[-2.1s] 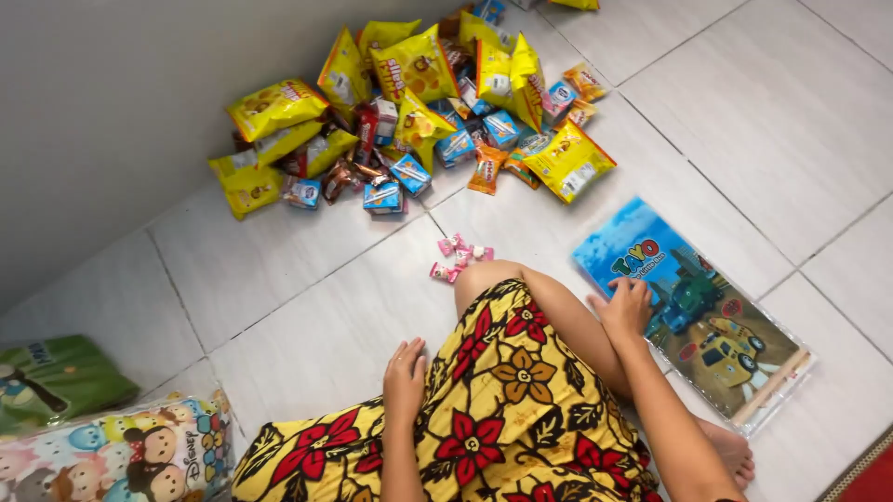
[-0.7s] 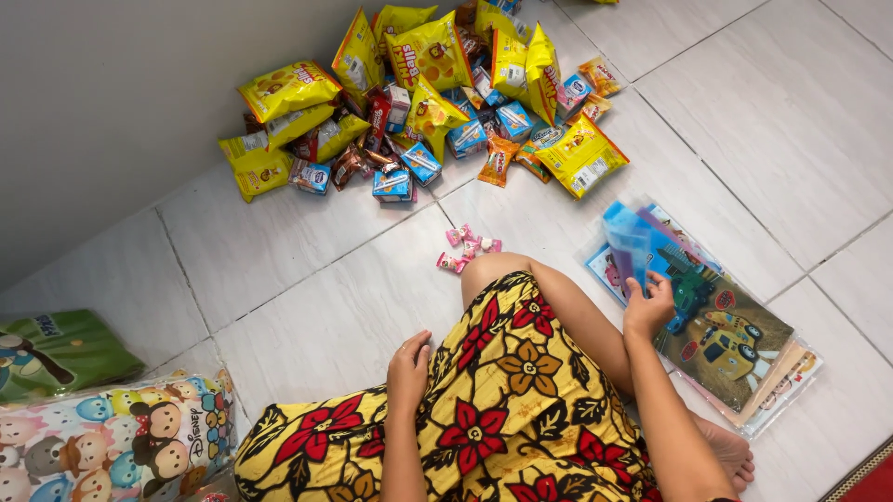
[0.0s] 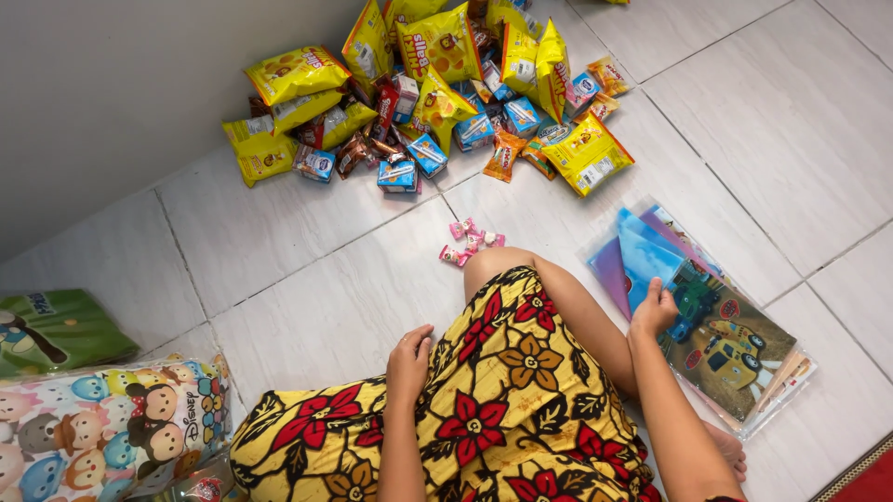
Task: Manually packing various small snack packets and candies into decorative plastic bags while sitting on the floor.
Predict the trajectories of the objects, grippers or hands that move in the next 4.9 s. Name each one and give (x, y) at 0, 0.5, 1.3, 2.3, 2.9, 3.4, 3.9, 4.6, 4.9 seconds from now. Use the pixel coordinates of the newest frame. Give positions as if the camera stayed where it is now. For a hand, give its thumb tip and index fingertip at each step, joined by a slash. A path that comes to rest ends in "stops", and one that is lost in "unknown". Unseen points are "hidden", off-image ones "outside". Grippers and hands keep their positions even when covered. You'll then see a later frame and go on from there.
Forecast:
blue Tayo plastic bag: (700, 315) (646, 255) (390, 256) (376, 263) (380, 259) (362, 255) (342, 267) (350, 260) (346, 257)
left hand: (426, 341)/(434, 328) (428, 339)/(435, 327) (360, 345)/(355, 353) (354, 359)/(348, 355) (358, 354)/(351, 347) (356, 352)/(351, 352) (360, 344)/(358, 347) (344, 328)/(321, 316) (335, 322)/(314, 315)
right hand: (657, 280)/(652, 286) (621, 228)/(611, 237) (446, 289)/(441, 256) (526, 301)/(532, 276) (476, 326)/(498, 271) (435, 343)/(416, 272) (426, 317)/(393, 309) (418, 283)/(414, 283) (415, 286)/(418, 272)

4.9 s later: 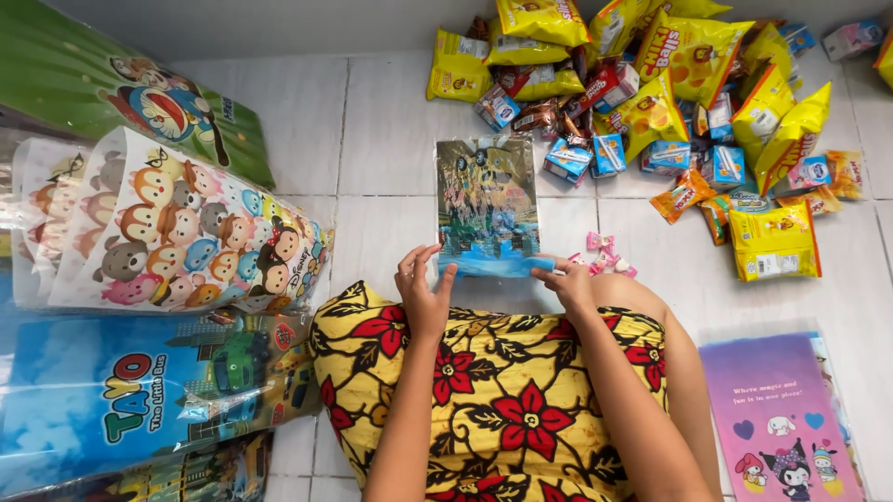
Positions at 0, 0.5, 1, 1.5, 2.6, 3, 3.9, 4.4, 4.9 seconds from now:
small blue milk carton: (568, 160) (568, 160) (568, 160) (563, 168) (507, 273) (510, 273) stops
orange snack packet: (682, 195) (682, 195) (682, 195) (682, 195) (682, 195) (682, 195) (675, 194) (647, 212) (598, 229)
red and silver snack packet: hidden hidden hidden hidden hidden hidden hidden (697, 152) (612, 212)
left hand: (454, 265)/(438, 248) (463, 271)/(466, 277) (458, 281)/(471, 270) (458, 288)/(473, 261) (443, 290)/(463, 268) (448, 287)/(465, 264) (454, 286)/(460, 264) stops
right hand: (526, 271)/(533, 260) (524, 278)/(533, 272) (561, 219)/(556, 189) (563, 190)/(563, 171) (513, 272)/(505, 264) (508, 283)/(499, 263) (655, 196)/(686, 171) (641, 188)/(681, 174) (597, 250)/(597, 215)

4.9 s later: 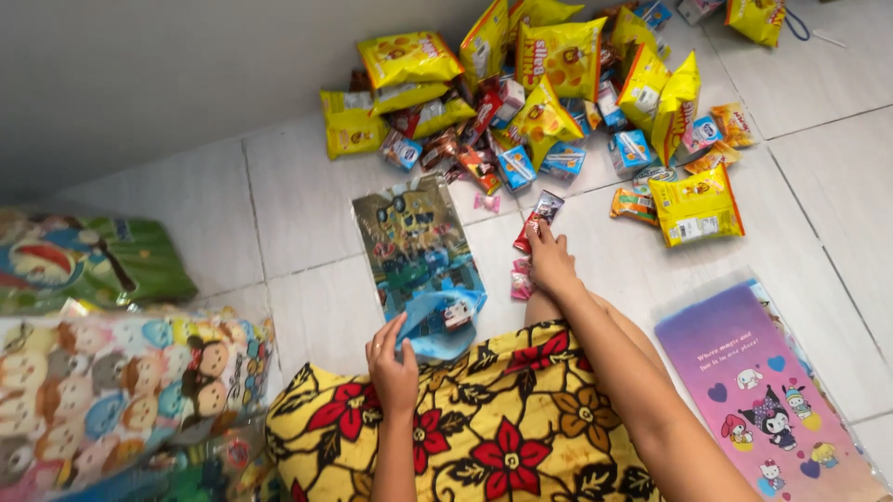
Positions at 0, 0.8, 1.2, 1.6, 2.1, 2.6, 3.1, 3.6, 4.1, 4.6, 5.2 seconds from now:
orange snack packet: (528, 243) (425, 322) (427, 315) stops
red and silver snack packet: (539, 222) (520, 240) (520, 240) (532, 221) (535, 220) (499, 237) (418, 326) (418, 312) (412, 318) stops
left hand: (404, 339)/(405, 316) (402, 343)/(402, 318) (409, 341)/(398, 313) (411, 338)/(402, 312) (412, 337)/(405, 317) (406, 334)/(399, 312) (401, 338)/(398, 315) (389, 335)/(390, 314) (361, 331)/(360, 313) (368, 327)/(375, 317) (371, 325)/(378, 316)
right hand: (537, 260)/(528, 226) (429, 314)/(421, 318) (411, 312)/(404, 318) (507, 251)/(509, 232) (533, 251)/(554, 227) (511, 237)/(519, 236) (414, 332)/(408, 325) (432, 302)/(417, 290) (503, 240)/(493, 231) (478, 155)/(463, 128) (491, 152)/(487, 149)

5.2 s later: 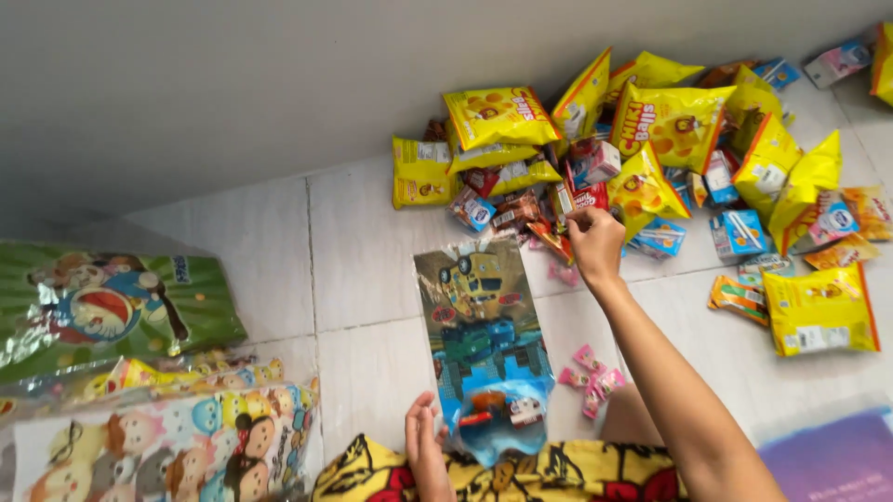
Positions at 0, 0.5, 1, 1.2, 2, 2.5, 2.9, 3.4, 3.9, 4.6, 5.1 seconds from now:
thin yellow and brown snack packet: (564, 202) (572, 362) (484, 414) (479, 406) (488, 400) stops
red-orange wafer packet: (551, 241) (551, 241) (551, 241) (551, 241) (551, 241) (533, 233) hidden hidden hidden (652, 405) (652, 405)
red and silver snack packet: (587, 199) (587, 199) (587, 199) (587, 199) (587, 199) (587, 199) (582, 190) (575, 204) (558, 241) stops
pink wrapped candy: (564, 273) (564, 273) (564, 273) (564, 273) (564, 273) (553, 277) (544, 279) (534, 283) (593, 327) (610, 330) (626, 332)
left hand: (423, 409)/(430, 396) (426, 420)/(423, 404) (431, 425)/(430, 409) (431, 425)/(431, 409) (433, 423)/(433, 407) (429, 412)/(435, 397) (430, 409)/(436, 395) (430, 407)/(437, 393) (429, 421)/(428, 406) (438, 428)/(438, 414) (439, 420)/(440, 406)
right hand: (573, 223)/(568, 219) (607, 353)/(598, 356) (495, 414)/(490, 420) (488, 403)/(478, 398) (562, 343)/(562, 317) (536, 265)/(524, 230) (505, 230)/(514, 207) (532, 267)/(534, 248) (590, 329)/(583, 309) (603, 344)/(583, 322) (592, 342)/(584, 342)

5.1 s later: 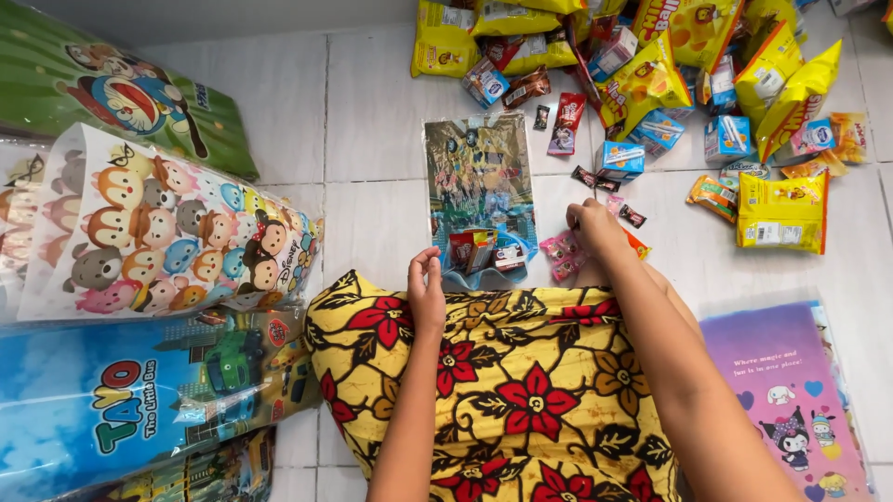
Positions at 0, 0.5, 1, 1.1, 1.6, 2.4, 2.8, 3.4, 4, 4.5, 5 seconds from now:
blue Tayo plastic bag: (480, 202) (479, 199) (477, 203) (476, 202) (478, 204) (480, 201) (471, 201) (479, 228) (484, 237) (478, 234) (491, 226)
small dark candy: (576, 227) (488, 252) (478, 251) (476, 252) hidden hidden hidden hidden hidden hidden hidden
left hand: (434, 260)/(437, 250) (431, 258)/(434, 249) (428, 261)/(431, 252) (428, 261)/(431, 252) (445, 269)/(440, 255) (448, 269)/(443, 269) (430, 265)/(426, 269) (402, 246)/(395, 257) (376, 211)/(374, 230) (390, 213)/(385, 219) (469, 263)/(435, 224)
right hand: (579, 228)/(572, 226) (491, 252)/(488, 245) (477, 256)/(480, 246) (477, 255)/(478, 247) (543, 236)/(533, 223) (532, 248)/(532, 248) (542, 243)/(544, 237) (572, 217)/(569, 214) (607, 169)/(614, 171) (584, 184)/(596, 173) (494, 260)/(516, 216)

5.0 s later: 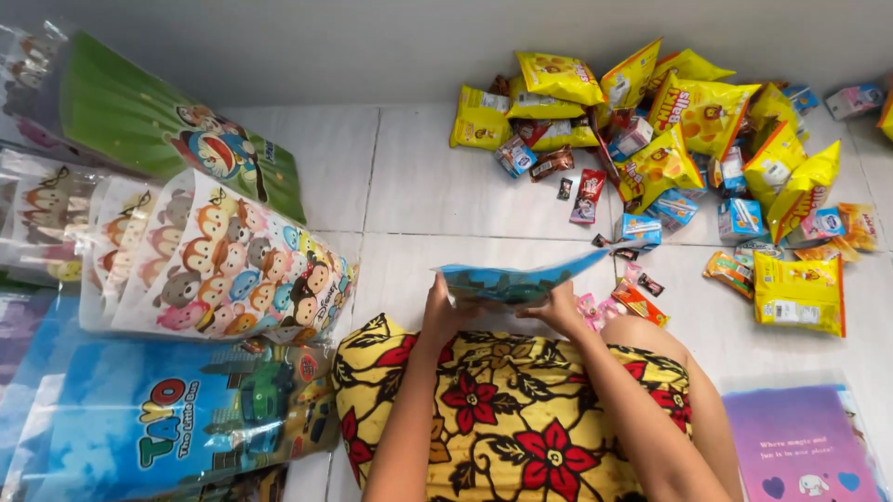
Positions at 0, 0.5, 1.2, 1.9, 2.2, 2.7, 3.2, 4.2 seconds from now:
blue Tayo plastic bag: (513, 283) (438, 229) (468, 226) (510, 228) (510, 258) (507, 251) (491, 263) (490, 221)
left hand: (492, 316)/(462, 276) (462, 265)/(458, 260) (500, 316)/(484, 293) (516, 342)/(506, 294) (503, 350)/(493, 297) (468, 295)/(465, 293) (458, 250)/(478, 282) (502, 321)/(492, 292)
right hand: (515, 316)/(537, 275) (521, 307)/(543, 291) (532, 321)/(541, 310) (573, 307)/(547, 300) (547, 312)/(541, 288) (532, 327)/(545, 312) (538, 339)/(542, 311) (549, 330)/(553, 294)

